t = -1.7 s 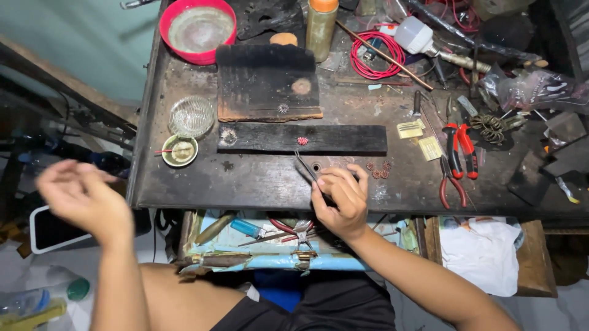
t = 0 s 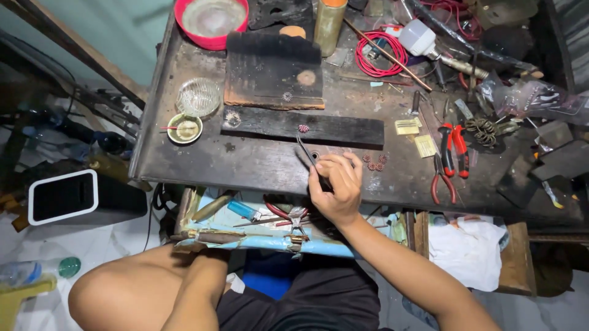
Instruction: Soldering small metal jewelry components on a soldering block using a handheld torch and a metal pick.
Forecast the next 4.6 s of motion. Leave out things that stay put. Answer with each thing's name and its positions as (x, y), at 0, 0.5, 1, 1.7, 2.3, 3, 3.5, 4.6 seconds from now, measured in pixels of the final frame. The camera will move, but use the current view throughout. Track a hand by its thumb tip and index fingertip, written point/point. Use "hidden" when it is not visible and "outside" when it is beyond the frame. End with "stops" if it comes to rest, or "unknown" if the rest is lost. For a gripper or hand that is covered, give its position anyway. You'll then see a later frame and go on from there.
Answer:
metal tweezers: (307, 156) (307, 158) (307, 158) (307, 160) (232, 125) (269, 119) (277, 120) (277, 124)
left hand: (236, 286)/(232, 282) (272, 319)/(266, 313) unknown
right hand: (313, 167)/(317, 172) (313, 170)/(317, 176) (314, 172)/(320, 181) (312, 180)/(318, 186) (308, 195)/(309, 179) (312, 182)/(314, 178) stops

